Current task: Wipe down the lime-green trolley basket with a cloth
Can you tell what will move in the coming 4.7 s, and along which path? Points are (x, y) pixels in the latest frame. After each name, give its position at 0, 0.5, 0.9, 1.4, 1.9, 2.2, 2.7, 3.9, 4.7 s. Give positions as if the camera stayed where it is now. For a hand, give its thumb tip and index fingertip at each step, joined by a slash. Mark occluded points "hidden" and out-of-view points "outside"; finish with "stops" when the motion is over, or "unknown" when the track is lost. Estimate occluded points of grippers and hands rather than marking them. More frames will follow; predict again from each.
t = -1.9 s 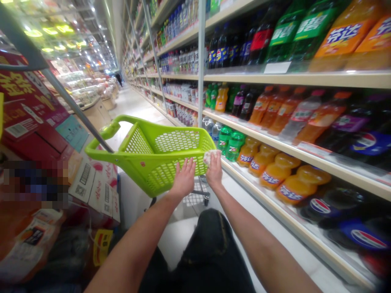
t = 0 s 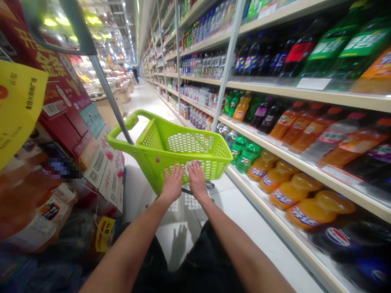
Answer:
lime-green shopping trolley: (174, 153) (172, 153) (172, 154) (171, 157) (171, 158) (171, 157) (171, 157) (170, 158) (165, 158)
small white cloth: (190, 167) (179, 160) (179, 174) (168, 170) (156, 159) (157, 170) (153, 158) (131, 153) (146, 154)
left hand: (176, 185)/(183, 169) (169, 183)/(174, 167) (162, 183)/(167, 169) (154, 183)/(157, 168) (147, 179)/(149, 163) (145, 183)/(147, 168) (139, 183)/(139, 167) (131, 184)/(132, 168) (136, 164)/(139, 149)
right hand: (193, 175)/(187, 167) (182, 168)/(177, 160) (181, 180)/(174, 172) (172, 176)/(166, 169) (158, 166)/(152, 158) (160, 175)/(154, 168) (158, 166)/(150, 158) (133, 163)/(126, 156) (152, 158)/(146, 150)

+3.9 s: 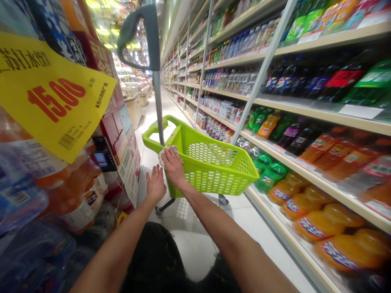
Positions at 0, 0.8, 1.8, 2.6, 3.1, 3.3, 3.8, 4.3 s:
small white cloth: (165, 155) (177, 158) (204, 165) (210, 168) (220, 170) (232, 173) (227, 172) (232, 173)
left hand: (160, 184)/(161, 168) (168, 165)/(172, 152) (183, 170)/(186, 157) (196, 176)/(200, 164) (206, 178)/(209, 165) (205, 179)/(209, 165) (211, 180)/(214, 168) (212, 181)/(214, 168)
right hand: (165, 164)/(160, 156) (183, 162)/(177, 153) (210, 172)/(205, 162) (218, 176)/(212, 166) (226, 178)/(220, 168) (239, 180)/(233, 170) (232, 181)/(228, 169) (237, 181)/(233, 170)

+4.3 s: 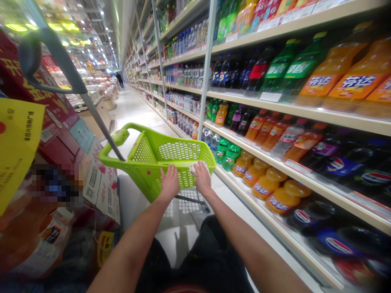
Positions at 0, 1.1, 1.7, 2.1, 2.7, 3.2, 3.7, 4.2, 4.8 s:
lime-green shopping trolley: (161, 164) (164, 164) (167, 166) (170, 168) (171, 174) (172, 177) (175, 182) (176, 188) (176, 189)
small white cloth: (193, 168) (191, 168) (183, 167) (176, 167) (166, 168) (143, 171) (146, 173) (111, 139) (131, 175)
left hand: (175, 181)/(177, 169) (163, 182)/(162, 166) (159, 181)/(159, 166) (151, 180)/(151, 165) (133, 183)/(129, 166) (128, 189)/(125, 169) (132, 194)/(130, 173) (126, 194)/(125, 173) (125, 198)/(126, 176)
right hand: (197, 174)/(193, 166) (197, 174)/(191, 164) (187, 174)/(182, 164) (180, 174)/(175, 164) (170, 174)/(164, 164) (150, 175)/(142, 165) (152, 178)/(146, 166) (119, 148)/(105, 134) (138, 180)/(127, 177)

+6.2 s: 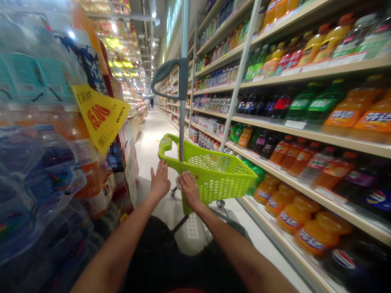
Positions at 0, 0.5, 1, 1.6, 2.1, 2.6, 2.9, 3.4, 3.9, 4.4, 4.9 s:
lime-green shopping trolley: (205, 173) (204, 173) (204, 173) (204, 173) (201, 171) (195, 167) (192, 168) (185, 167) (183, 170) stops
small white cloth: (180, 180) (183, 189) (183, 180) (183, 164) (183, 165) (193, 162) (187, 164) (195, 159) (201, 161) (205, 157) (198, 161)
left hand: (165, 180)/(166, 163) (169, 195)/(172, 179) (175, 197)/(178, 180) (168, 167)/(171, 154) (169, 172)/(170, 156) (175, 172)/(176, 157) (177, 173)/(177, 157) (182, 175)/(180, 158) (180, 173)/(179, 156) (181, 171)/(179, 154) (177, 172)/(175, 154)
right hand: (184, 183)/(178, 177) (187, 193)/(180, 187) (187, 185)/(181, 177) (187, 169)/(183, 158) (188, 173)/(184, 161) (196, 166)/(191, 159) (190, 169)/(186, 158) (198, 161)/(193, 157) (205, 163)/(200, 159) (207, 160)/(204, 155) (202, 164)/(197, 157)

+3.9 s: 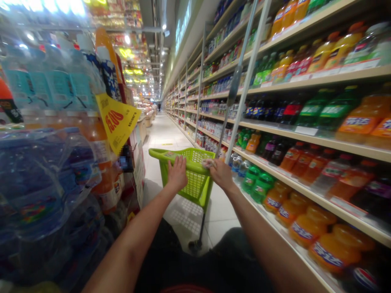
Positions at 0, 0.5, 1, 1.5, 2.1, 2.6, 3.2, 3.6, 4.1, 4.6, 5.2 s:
small white cloth: (208, 164) (211, 161) (205, 164) (207, 162) (216, 158) (215, 159) (219, 160) (204, 162) (201, 162) (206, 162) (206, 163)
left hand: (186, 175)/(186, 158) (187, 173)/(186, 157) (184, 173)/(182, 156) (185, 174)/(183, 157) (189, 176)/(190, 159) (184, 176)/(185, 160) (182, 175)/(184, 159) (184, 175)/(185, 159) (190, 171)/(190, 157) (204, 167)/(201, 154) (207, 169)/(202, 157)
right hand: (211, 166)/(207, 162) (214, 163)/(210, 159) (208, 167)/(204, 160) (211, 167)/(206, 158) (220, 164)/(215, 155) (219, 164)/(213, 155) (224, 166)/(219, 157) (212, 168)/(206, 159) (204, 169)/(202, 156) (210, 172)/(212, 157) (215, 175)/(215, 161)

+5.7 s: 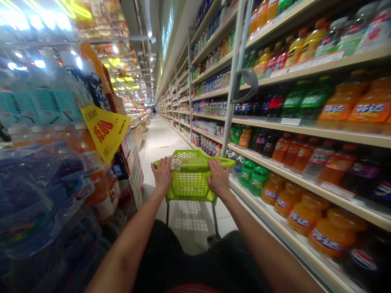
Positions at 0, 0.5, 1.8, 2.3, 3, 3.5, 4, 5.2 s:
small white cloth: (175, 164) (178, 164) (165, 166) (168, 166) (183, 167) (194, 167) (190, 164) (189, 164)
left hand: (172, 169)/(173, 158) (180, 167)/(173, 155) (160, 172)/(162, 161) (164, 171)/(168, 161) (177, 172)/(181, 161) (187, 172)/(190, 162) (184, 171)/(187, 161) (182, 177)/(177, 162)
right hand: (210, 175)/(208, 160) (212, 175)/(210, 161) (210, 176)/(211, 162) (210, 176)/(212, 161) (209, 176)/(210, 162) (209, 177)/(211, 162) (207, 175)/(209, 161) (186, 171)/(186, 160)

